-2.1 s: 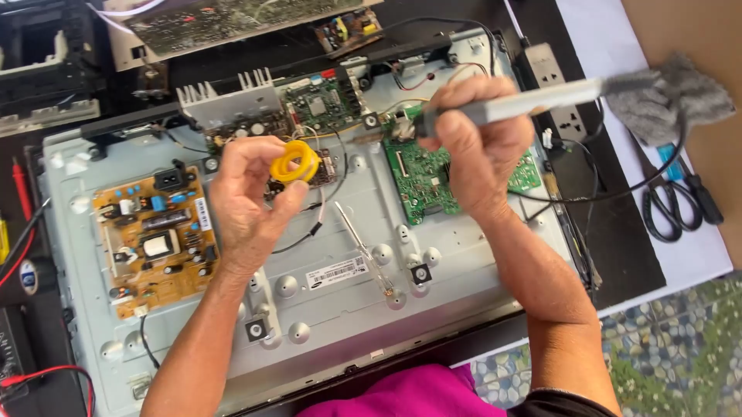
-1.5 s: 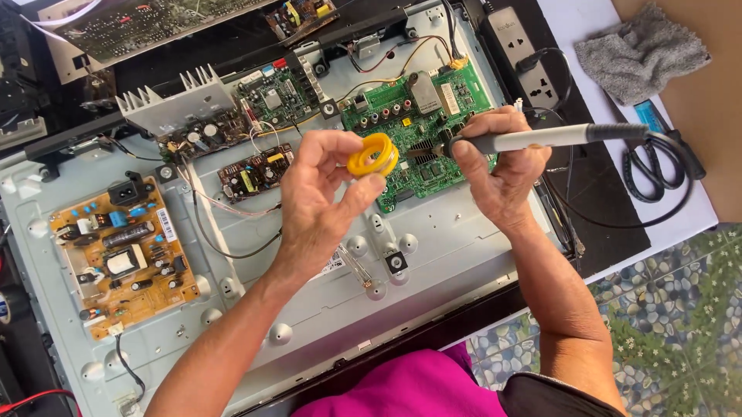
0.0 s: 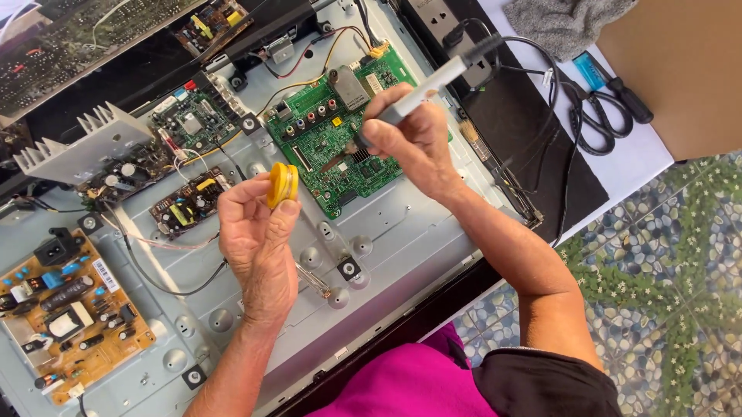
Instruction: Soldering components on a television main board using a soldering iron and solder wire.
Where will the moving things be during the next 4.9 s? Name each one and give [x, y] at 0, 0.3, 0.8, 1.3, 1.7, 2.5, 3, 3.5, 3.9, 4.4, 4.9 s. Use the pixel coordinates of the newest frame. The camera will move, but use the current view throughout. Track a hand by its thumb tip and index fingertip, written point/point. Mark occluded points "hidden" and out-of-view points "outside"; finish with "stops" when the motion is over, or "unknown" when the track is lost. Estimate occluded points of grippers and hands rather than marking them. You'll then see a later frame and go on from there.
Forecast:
grey corded soldering iron: [413, 100] [413, 87] [408, 123] [413, 136] [407, 142] [403, 143] [401, 141] [407, 144] [408, 145] [414, 147] [414, 149]
left hand: [293, 198]/[265, 186] [300, 188]/[272, 175] [301, 190]/[272, 179] [304, 195]/[273, 183] [304, 197]/[272, 184] [309, 200]/[278, 185] [310, 199]/[279, 183] [304, 198]/[272, 185] [305, 199]/[273, 186] [294, 199]/[264, 188] [283, 206]/[258, 192]
right hand: [366, 125]/[366, 123] [366, 99]/[367, 95] [354, 147]/[355, 137] [355, 159]/[359, 152] [350, 164]/[356, 156] [345, 164]/[354, 157] [346, 163]/[354, 155] [348, 159]/[356, 153] [349, 164]/[358, 157] [357, 160]/[356, 146] [362, 162]/[380, 147]

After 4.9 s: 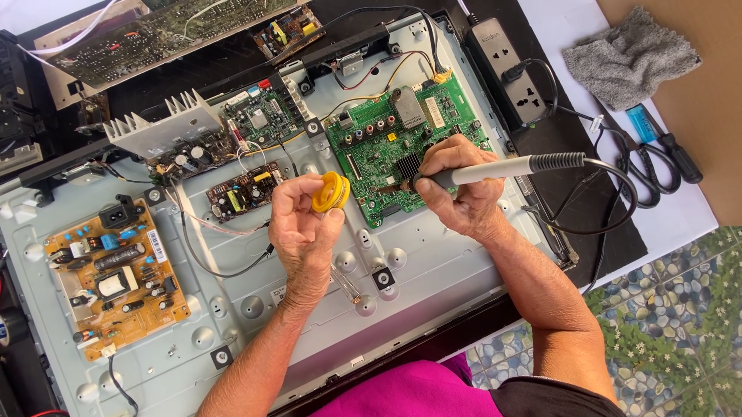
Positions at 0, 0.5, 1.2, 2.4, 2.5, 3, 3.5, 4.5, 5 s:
grey corded soldering iron: [478, 173] [473, 174] [465, 178] [464, 178] [462, 180] [460, 180] stops
left hand: [340, 207]/[319, 190] [353, 208]/[331, 189] [357, 208]/[333, 189] [348, 205]/[321, 189] [347, 205]/[322, 188] [355, 203]/[329, 187] stops
right hand: [420, 177]/[450, 166] [412, 178]/[417, 171] [407, 182]/[415, 178] [405, 180]/[413, 175] [403, 182]/[411, 175] [399, 183]/[408, 175] stops

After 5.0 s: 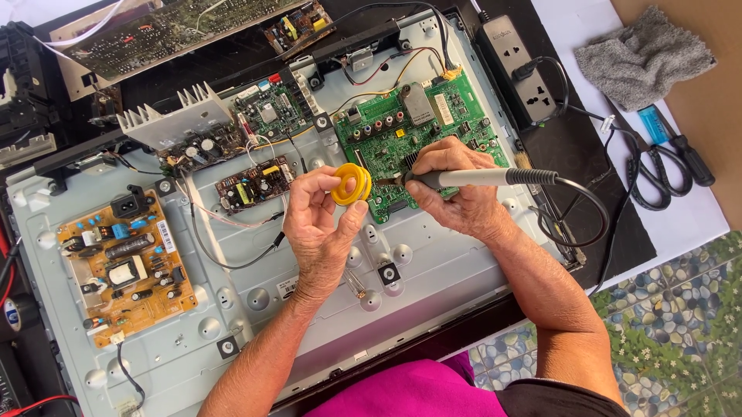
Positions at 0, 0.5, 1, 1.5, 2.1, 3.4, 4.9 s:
yellow solder wire spool: [350, 184] [349, 184] [350, 185] [350, 186] [356, 191] [365, 192] [364, 192]
grey corded soldering iron: [465, 177] [466, 177] [466, 176] [468, 179] [490, 168] [480, 169] [478, 170]
left hand: [365, 198]/[339, 183] [363, 198]/[335, 183] [365, 200]/[338, 183] [366, 201]/[339, 185] [369, 207]/[343, 183] [377, 208]/[350, 183] [376, 208]/[349, 183]
right hand: [404, 181]/[416, 172] [405, 180]/[415, 170] [407, 178]/[416, 169] [408, 182]/[417, 170] [430, 167]/[452, 162] [420, 171]/[427, 170] [419, 173]/[427, 171]

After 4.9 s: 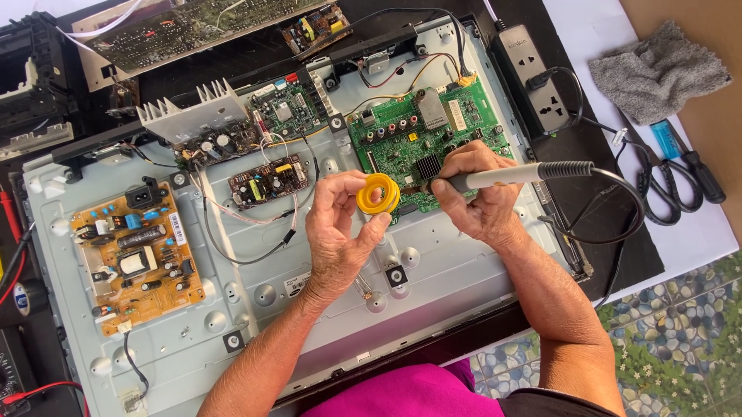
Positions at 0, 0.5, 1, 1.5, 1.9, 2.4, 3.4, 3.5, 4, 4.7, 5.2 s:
yellow solder wire spool: [378, 195] [379, 196] [379, 197] [378, 196] [378, 194] [378, 194] [379, 195] [379, 195] [380, 197] [376, 196] [354, 159]
grey corded soldering iron: [493, 177] [493, 179] [492, 179] [494, 180] [493, 179] [494, 179] [493, 177] [492, 178] [493, 180] [508, 180] [502, 138]
left hand: [389, 211]/[363, 185] [391, 212]/[365, 186] [391, 213]/[365, 188] [392, 213]/[363, 186] [391, 211]/[363, 185] [390, 211]/[363, 187] [392, 211]/[365, 188] [392, 212]/[365, 187] [392, 214]/[366, 189] [389, 212]/[361, 187] [366, 174]/[334, 155]
right hand: [433, 178]/[441, 177] [434, 178]/[442, 179] [435, 178]/[442, 178] [435, 179]/[443, 180] [436, 177]/[443, 180] [435, 177]/[443, 178] [435, 178]/[443, 177] [435, 179]/[442, 179] [436, 177]/[444, 179] [451, 172]/[456, 165] [438, 139]/[445, 138]

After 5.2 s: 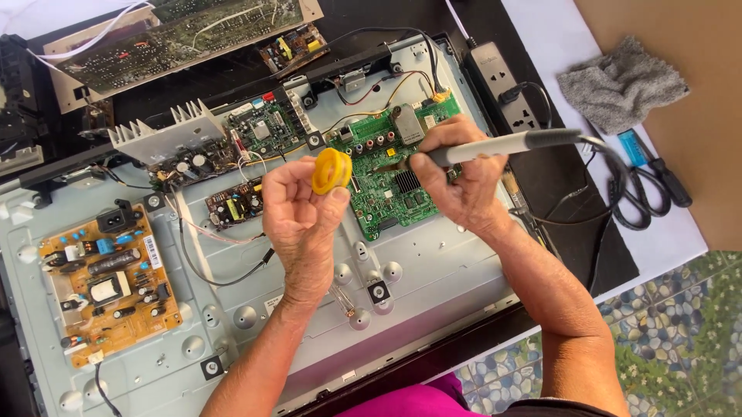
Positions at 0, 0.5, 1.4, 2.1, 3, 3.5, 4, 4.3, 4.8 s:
yellow solder wire spool: [332, 171] [344, 178] [350, 180] [358, 185] [358, 184] [358, 185] [363, 186] [359, 185] [372, 184]
grey corded soldering iron: [475, 149] [473, 169] [467, 177] [465, 180] [467, 181] [465, 181] stops
left hand: [344, 186]/[313, 168] [359, 191]/[328, 172] [364, 195]/[336, 175] [373, 201]/[343, 180] [371, 198]/[343, 178] [373, 199]/[345, 180] [377, 201]/[351, 181] [373, 199]/[347, 180] [387, 199]/[360, 179]
right hand: [414, 151]/[421, 150] [419, 164]/[446, 157] [411, 174]/[421, 171] stops

